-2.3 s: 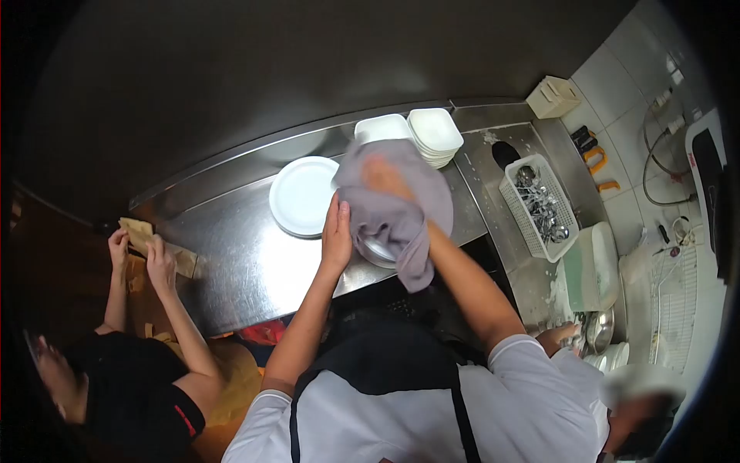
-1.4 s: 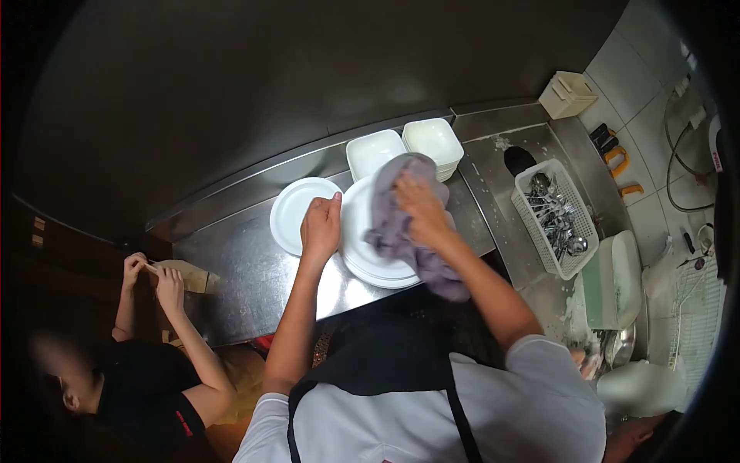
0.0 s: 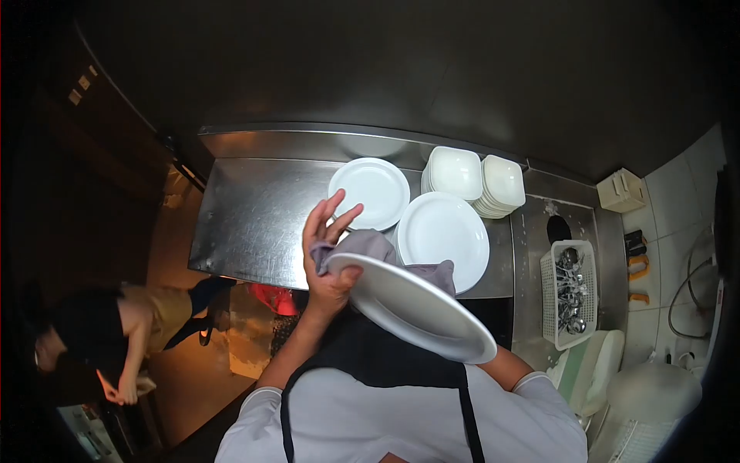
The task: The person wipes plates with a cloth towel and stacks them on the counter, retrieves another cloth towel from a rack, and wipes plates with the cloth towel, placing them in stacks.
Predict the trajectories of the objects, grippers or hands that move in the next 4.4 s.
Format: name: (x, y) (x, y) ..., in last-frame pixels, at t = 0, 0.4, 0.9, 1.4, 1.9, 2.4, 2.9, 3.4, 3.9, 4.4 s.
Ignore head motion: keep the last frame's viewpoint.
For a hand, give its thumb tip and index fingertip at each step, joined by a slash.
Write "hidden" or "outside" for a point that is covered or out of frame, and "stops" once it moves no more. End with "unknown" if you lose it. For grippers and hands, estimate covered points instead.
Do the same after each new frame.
grey-purple cloth towel: (379, 249) (461, 294) (423, 332) (506, 276) (443, 230) (440, 226) (457, 235) (458, 235) (469, 261) (489, 275)
round white plate: (412, 308) (375, 272) (347, 271) (348, 198) (369, 195) (350, 190) stops
round white plate: (443, 240) (443, 240) (443, 240) (443, 240) (443, 240) (443, 240) (443, 240) (460, 239) (460, 242) (448, 286)
left hand: (362, 273)/(324, 199) (331, 225)/(333, 223) (309, 213)/(316, 204) (319, 178)/(319, 182) (341, 188)/(332, 186) (325, 184)/(316, 175) (414, 203)/(411, 207) (415, 192)/(408, 207) (429, 214)/(419, 208) (426, 243)/(433, 219)
right hand: (399, 302)/(394, 290) (415, 293)/(425, 262) (365, 304)/(360, 281) (489, 270)/(486, 247) (413, 238)/(423, 211) (423, 226)/(430, 201) (449, 228)/(452, 209) (451, 227)/(451, 213) (470, 277)/(480, 264) (517, 242)/(509, 225)

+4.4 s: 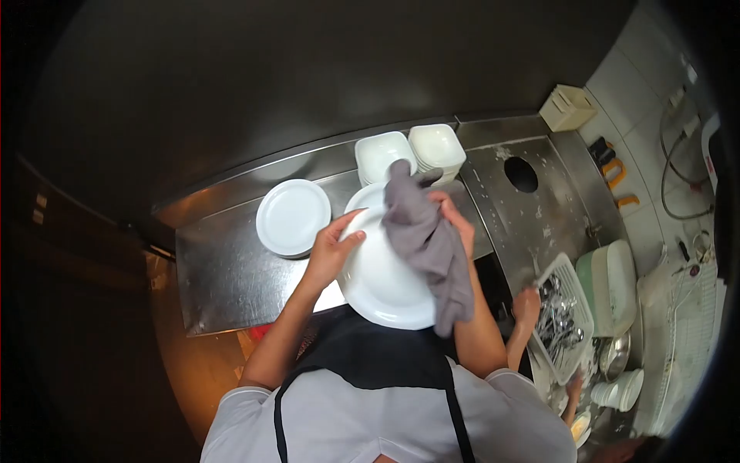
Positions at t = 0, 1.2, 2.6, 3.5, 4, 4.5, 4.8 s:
grey-purple cloth towel: (430, 243) (391, 318) (389, 251) (402, 232) (380, 195) (429, 261) (320, 220)
round white plate: (391, 269) (298, 267) (288, 217) stops
round white plate: (370, 199) (370, 199) (370, 199) (406, 218) (404, 266) (307, 276) (318, 304)
left hand: (362, 236)/(363, 211) (260, 240)/(264, 241) (332, 204)/(336, 199) (359, 201)/(353, 199) (368, 225)/(310, 196) (278, 245)/(281, 245) (280, 258)/(266, 228)
right hand: (447, 201)/(431, 188) (333, 300)/(329, 276) (362, 281)/(361, 252) (437, 229)/(432, 203) (405, 252)/(388, 239) (385, 287)/(376, 264) (327, 289)/(319, 271)

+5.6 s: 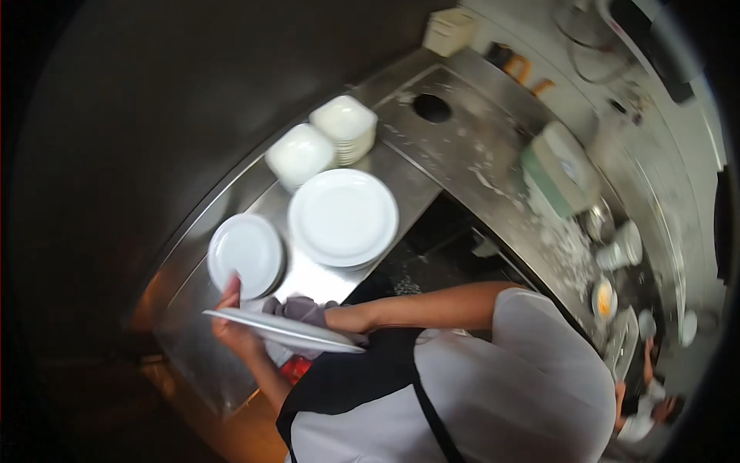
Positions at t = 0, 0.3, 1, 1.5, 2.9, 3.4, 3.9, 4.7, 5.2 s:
grey-purple cloth towel: (295, 315) (325, 248) (331, 210) (322, 201) (339, 224) (339, 224) (339, 224) (307, 251) (298, 275)
round white plate: (284, 330) (243, 283) (241, 256) (238, 275) (221, 312) stops
round white plate: (342, 216) (342, 216) (342, 216) (342, 216) (342, 216) (342, 216) (333, 208) (319, 243) (319, 243)
short stack of round white plates: (251, 258) (251, 258) (251, 258) (244, 279) (230, 314) stops
tall stack of round white plates: (342, 225) (342, 225) (342, 225) (342, 225) (342, 225) (342, 225) (334, 214) (314, 269) (314, 269)
stack of square white bowls: (301, 157) (301, 157) (301, 157) (301, 157) (267, 189) (231, 226) (227, 232) stops
stack of square white bowls: (345, 126) (345, 126) (345, 126) (345, 126) (313, 148) (272, 180) (268, 184) stops
left hand: (226, 311)/(230, 294) (204, 284)/(213, 280) (212, 272)/(207, 276) (217, 298)/(218, 303) (254, 208)/(248, 208) (219, 244)/(208, 248) (312, 241)/(291, 236) (260, 271)/(258, 262) (251, 259)/(265, 269)
right hand: (315, 328)/(310, 342) (354, 223)/(331, 229) (328, 238)/(332, 219) (320, 218)/(327, 210) (326, 139)/(324, 140) (286, 165)/(282, 170) (345, 186)/(340, 180) (337, 282)/(318, 263) (314, 301)/(296, 275)

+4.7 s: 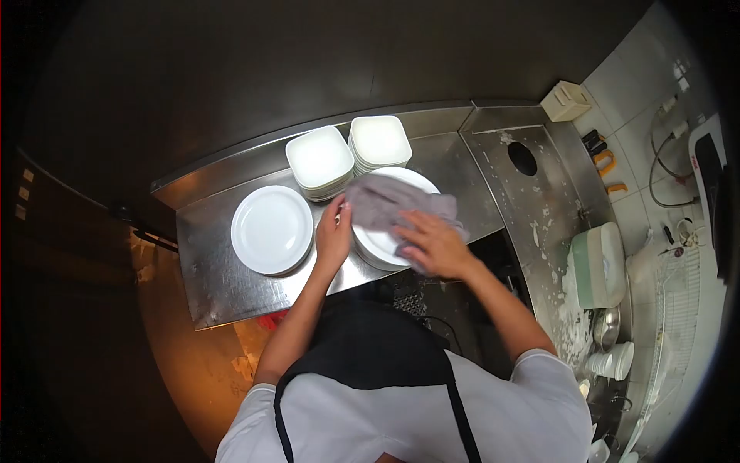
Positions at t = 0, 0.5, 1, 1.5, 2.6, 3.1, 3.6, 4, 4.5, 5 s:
grey-purple cloth towel: (399, 212) (386, 225) (408, 224) (455, 182) (351, 251) (342, 334) (242, 280) (372, 285) (381, 205) (376, 202)
round white plate: (395, 215) (395, 215) (395, 215) (406, 210) (326, 290) (292, 318) (319, 329) (267, 257) (255, 238) (270, 227)
left hand: (346, 206)/(343, 199) (344, 191)/(345, 208) (350, 178)/(344, 195) (367, 198)/(357, 182) (273, 262)/(278, 247) (226, 288)/(256, 268) (252, 274)/(258, 268) (221, 268)/(228, 263) (219, 252)/(221, 253) (240, 249)/(226, 253)
right hand: (410, 250)/(403, 226) (386, 255)/(383, 226) (385, 256)/(376, 237) (463, 172)/(459, 156) (368, 317)/(345, 285) (321, 331)/(305, 312) (276, 308)/(254, 285) (401, 237)/(396, 221) (366, 221)/(380, 203) (373, 218)/(374, 194)

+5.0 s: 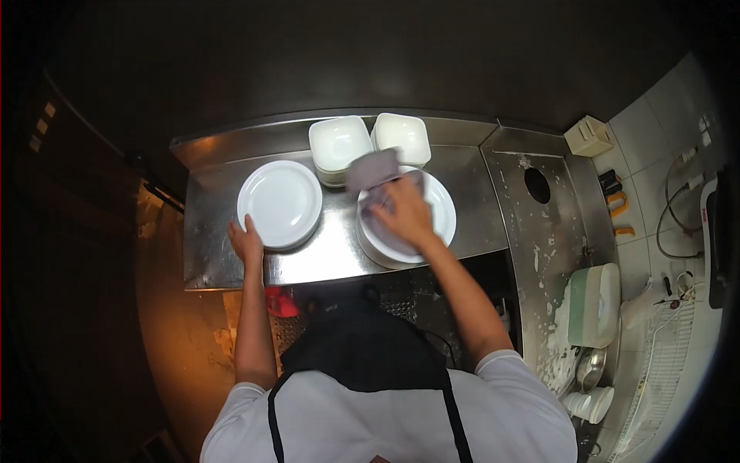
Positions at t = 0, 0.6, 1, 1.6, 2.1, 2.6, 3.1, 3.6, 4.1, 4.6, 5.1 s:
grey-purple cloth towel: (388, 194) (404, 219) (451, 202) (303, 211) (361, 226) (354, 279) (431, 218) (377, 223) (377, 237) (425, 228) (439, 214)
round white plate: (408, 215) (408, 215) (404, 214) (391, 253) (327, 260) (302, 272) (256, 201) (279, 200) stops
left hand: (246, 218)/(232, 219) (371, 175)/(366, 172) (389, 179)/(381, 171) (344, 219)/(282, 199) (284, 216)/(287, 212) (249, 237)/(264, 211) (221, 201)/(224, 201) (244, 210)/(237, 210) (325, 187)/(327, 175) (388, 167)/(373, 177) (377, 180)/(373, 167)
right hand: (383, 209)/(388, 187) (383, 239)/(389, 212) (453, 209)/(464, 199) (381, 243)/(364, 237) (358, 271)/(349, 223) (309, 279)/(305, 266) (445, 202)/(446, 193) (371, 240)/(377, 221) (370, 251)/(365, 235) (387, 230)/(383, 212) (464, 200)/(468, 189)

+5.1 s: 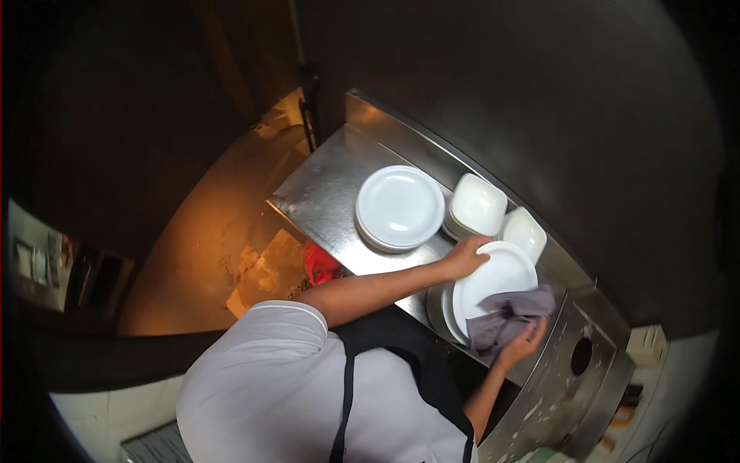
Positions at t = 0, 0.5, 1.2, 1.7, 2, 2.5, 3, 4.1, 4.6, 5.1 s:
grey-purple cloth towel: (506, 318) (448, 252) (441, 369) (421, 283) (429, 328) (422, 294) (438, 325) (480, 315) (457, 276) (472, 313)
round white plate: (495, 289) (446, 317) (422, 304) (397, 306) (385, 288) (397, 287) (398, 271) (384, 195) (402, 205) (402, 205)
left hand: (489, 256)/(493, 244) (451, 254)/(447, 216) (435, 243)/(438, 243) (437, 247)/(444, 213) (413, 231)/(425, 211) (401, 226)/(413, 197) (391, 217)/(396, 227) (358, 175)/(359, 178) (362, 186)/(358, 179) (474, 257)/(477, 247)
right hand: (533, 322)/(541, 317) (470, 270)/(464, 256) (414, 332)/(417, 321) (427, 258)/(422, 241) (412, 335)/(414, 317) (402, 273)/(400, 257) (439, 302)/(444, 278) (462, 323)/(481, 315) (450, 307)/(464, 286) (447, 319)/(457, 300)

